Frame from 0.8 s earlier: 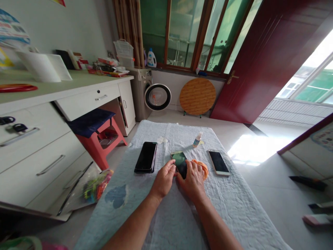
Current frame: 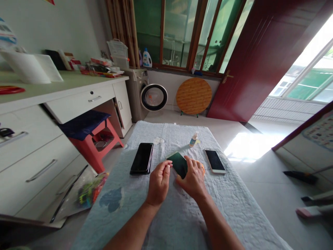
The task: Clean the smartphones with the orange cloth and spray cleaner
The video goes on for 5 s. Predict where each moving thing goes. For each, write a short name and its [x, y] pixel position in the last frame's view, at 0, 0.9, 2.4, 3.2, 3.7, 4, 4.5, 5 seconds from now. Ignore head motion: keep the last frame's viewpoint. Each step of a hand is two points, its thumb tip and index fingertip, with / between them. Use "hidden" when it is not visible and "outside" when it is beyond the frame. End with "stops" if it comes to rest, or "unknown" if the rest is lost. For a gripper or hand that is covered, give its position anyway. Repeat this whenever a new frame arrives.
gold-edged smartphone: [179, 165] [215, 157] stops
black smartphone: [142, 157] [142, 157] [142, 157] [144, 156] [144, 156] [143, 157] [144, 155] [173, 167]
orange cloth: [200, 167] [200, 167] [200, 167] [200, 167] [194, 167] [192, 167] [191, 167] [193, 169]
left hand: [168, 165]/[172, 163] [173, 169]/[176, 167] [174, 170]/[177, 168] [155, 160]/[153, 151] [149, 163]/[141, 153] [148, 162]/[140, 153] [146, 161]/[141, 151] [172, 175]/[173, 164]
right hand: [181, 175]/[184, 157] [212, 162]/[221, 155] [210, 164]/[219, 154] [210, 160]/[220, 153] [193, 164]/[192, 160] [192, 166]/[191, 166] [193, 166]/[190, 165] [193, 162]/[193, 161]

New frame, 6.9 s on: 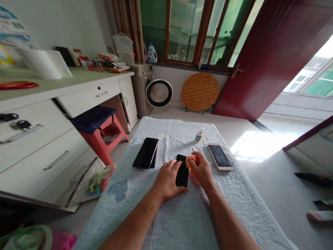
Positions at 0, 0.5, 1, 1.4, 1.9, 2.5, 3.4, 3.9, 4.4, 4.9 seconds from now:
orange cloth: [190, 163] [187, 164] [187, 160] [183, 161] [185, 162] [185, 159] [189, 158] [187, 162] [186, 159] [187, 163]
left hand: [186, 191]/[183, 163] [188, 192]/[182, 165] [182, 192]/[179, 156] [185, 190]/[179, 155] [186, 191]/[182, 164] [190, 189]/[183, 164] [190, 189]/[183, 164] [190, 188]/[183, 163] [190, 188]/[183, 164] [190, 188]/[182, 162]
right hand: [189, 159]/[190, 156] [185, 164]/[182, 163] [189, 161]/[185, 163] [185, 164]/[181, 167] [187, 162]/[183, 165] [188, 160]/[182, 158] [191, 161]/[186, 158] [192, 169]/[186, 156] [189, 162]/[187, 156] [189, 166]/[183, 159]

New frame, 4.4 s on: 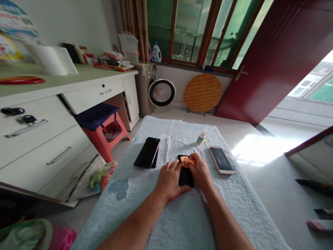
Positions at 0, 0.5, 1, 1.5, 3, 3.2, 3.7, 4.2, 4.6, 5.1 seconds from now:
black smartphone: [186, 171] [186, 171] [186, 171] [185, 171] [186, 170] [186, 170] [186, 170] [185, 173] [185, 180] [185, 183]
orange cloth: [187, 161] [188, 164] [189, 161] [189, 165] [190, 181] [192, 180] [189, 181] [188, 186] [189, 194] [188, 196]
left hand: [191, 190]/[184, 166] [190, 190]/[183, 163] [190, 189]/[183, 163] [190, 190]/[183, 164] [188, 191]/[184, 164] [188, 192]/[183, 165] [189, 190]/[184, 164] [189, 197]/[182, 168] [188, 202]/[182, 174] [188, 208]/[182, 176]
right hand: [191, 163]/[189, 158] [190, 168]/[184, 161] [192, 161]/[188, 161] [191, 167]/[187, 168] [192, 183]/[190, 184] [195, 182]/[194, 184] [190, 184]/[190, 185] [190, 189]/[189, 189] [191, 197]/[189, 197] [189, 201]/[188, 201]

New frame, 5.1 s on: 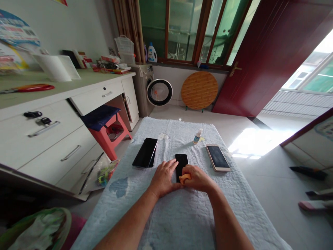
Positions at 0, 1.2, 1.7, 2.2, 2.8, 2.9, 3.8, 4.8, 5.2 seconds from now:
black smartphone: [182, 168] [181, 184] stops
orange cloth: [185, 178] [184, 198] [183, 199] [183, 195] [175, 163] [174, 164] [191, 194] [176, 162] [181, 161]
left hand: [185, 187]/[179, 163] [184, 209]/[178, 178] [183, 210]/[178, 179] [181, 205]/[178, 177] [181, 205]/[180, 179] [181, 206]/[180, 179] [180, 204]/[178, 177] stops
right hand: [186, 181]/[185, 181] [186, 202]/[183, 202] [185, 202]/[183, 203] [185, 197]/[183, 197] [178, 164]/[176, 166] [176, 164]/[174, 166] [192, 193]/[195, 204] [175, 163]/[176, 165] [180, 161]/[180, 164]

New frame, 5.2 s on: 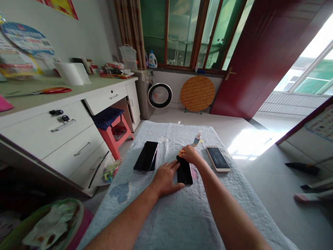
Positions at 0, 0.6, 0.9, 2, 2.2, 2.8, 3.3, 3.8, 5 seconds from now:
orange cloth: [182, 153] [190, 166] [192, 176] [176, 152] [175, 155] hidden hidden hidden [182, 160]
left hand: [184, 186]/[180, 165] [185, 185]/[181, 164] [185, 185]/[181, 164] [183, 185]/[177, 162] [181, 184]/[176, 157] [179, 181]/[174, 155] [179, 181]/[175, 156] [178, 181]/[175, 157] [181, 182]/[176, 159]
right hand: [182, 153]/[182, 156] [192, 167]/[193, 172] [193, 176]/[194, 183] [176, 153]/[175, 154] [175, 155]/[175, 157] [173, 175]/[175, 179] [174, 175]/[174, 177] [174, 175]/[175, 177] [183, 161]/[179, 162]

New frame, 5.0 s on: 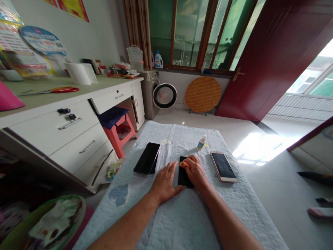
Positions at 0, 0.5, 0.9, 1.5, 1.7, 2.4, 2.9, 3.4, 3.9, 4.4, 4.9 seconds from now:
orange cloth: [185, 164] [184, 165] [184, 165] [183, 164] [183, 164] [189, 158] [188, 159] [191, 156] [189, 162] [190, 161] [184, 165]
left hand: [183, 188]/[178, 162] [183, 187]/[178, 163] [183, 187]/[179, 163] [184, 186]/[178, 163] [184, 186]/[179, 162] [184, 186]/[179, 162] [184, 187]/[179, 164] [185, 188]/[183, 169] [188, 189]/[185, 172] stops
right hand: [186, 165]/[182, 166] [185, 166]/[181, 166] [185, 165]/[181, 166] [185, 165]/[182, 166] [185, 165]/[181, 166] [191, 161]/[186, 159] [191, 162]/[186, 160] [192, 158]/[188, 156] [190, 163]/[189, 167] [190, 164]/[187, 164] [185, 165]/[180, 166]

